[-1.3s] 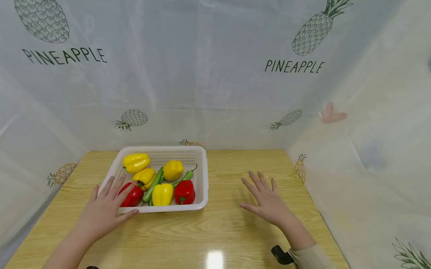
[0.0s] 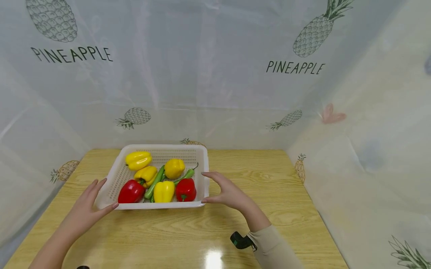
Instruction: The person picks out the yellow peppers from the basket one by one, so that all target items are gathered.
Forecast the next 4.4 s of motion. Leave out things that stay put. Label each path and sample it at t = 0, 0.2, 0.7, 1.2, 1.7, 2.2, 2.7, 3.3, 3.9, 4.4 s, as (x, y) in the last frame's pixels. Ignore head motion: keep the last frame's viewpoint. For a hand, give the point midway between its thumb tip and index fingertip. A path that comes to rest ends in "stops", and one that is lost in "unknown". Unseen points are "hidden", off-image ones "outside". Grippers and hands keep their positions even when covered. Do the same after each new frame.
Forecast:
left hand: (108, 193) (105, 195) (101, 199) stops
right hand: (202, 189) (194, 189) (178, 187) (167, 185) stops

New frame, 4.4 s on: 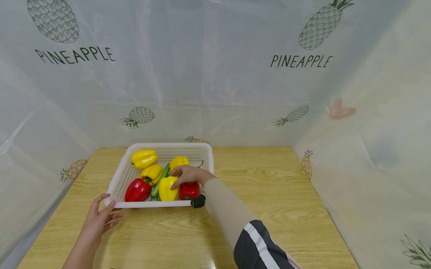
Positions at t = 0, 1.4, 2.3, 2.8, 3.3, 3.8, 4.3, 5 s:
yellow bell pepper: (168, 189) (188, 170) (214, 164) (225, 161) (228, 159) (226, 159) (223, 165) (222, 166)
right hand: (169, 185) (189, 165) (217, 160) (225, 160) (226, 155) (225, 155) (223, 160) (221, 162)

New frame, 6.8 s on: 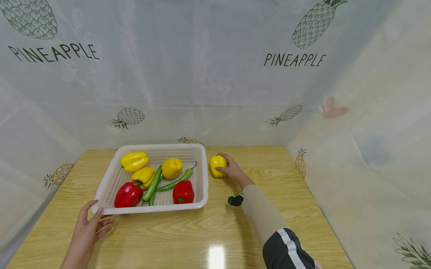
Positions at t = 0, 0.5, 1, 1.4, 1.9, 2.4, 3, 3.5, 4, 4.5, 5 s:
right hand: (218, 162) (217, 161) (217, 154) (208, 150) (190, 154) (179, 161) (175, 162) (171, 163) (170, 164) (170, 166) (169, 169)

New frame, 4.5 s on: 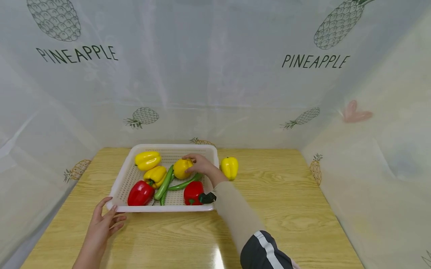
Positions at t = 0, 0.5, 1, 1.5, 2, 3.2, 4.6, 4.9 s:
yellow bell pepper: (182, 169) (183, 169) (183, 170) (184, 171) (185, 172) (187, 174) (187, 160) (193, 160)
right hand: (182, 167) (181, 169) (182, 171) (183, 171) (185, 172) (183, 176) (184, 158) (190, 158)

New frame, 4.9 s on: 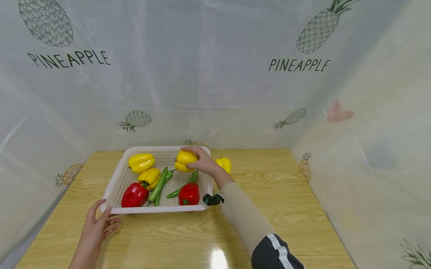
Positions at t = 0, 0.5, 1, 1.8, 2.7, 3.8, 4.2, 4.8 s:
yellow bell pepper: (186, 161) (197, 163) (203, 165) (217, 169) (236, 174) (243, 175) (243, 173) (243, 171)
right hand: (183, 159) (194, 160) (201, 161) (219, 165) (238, 172) (245, 173) (245, 172) (245, 168)

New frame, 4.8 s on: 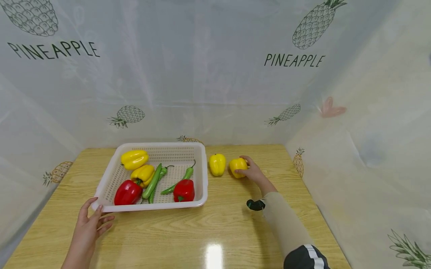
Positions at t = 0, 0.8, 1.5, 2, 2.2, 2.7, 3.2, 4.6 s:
right hand: (240, 165) (240, 161) (240, 160) (240, 156) (237, 152) (224, 151) (201, 154) (159, 164)

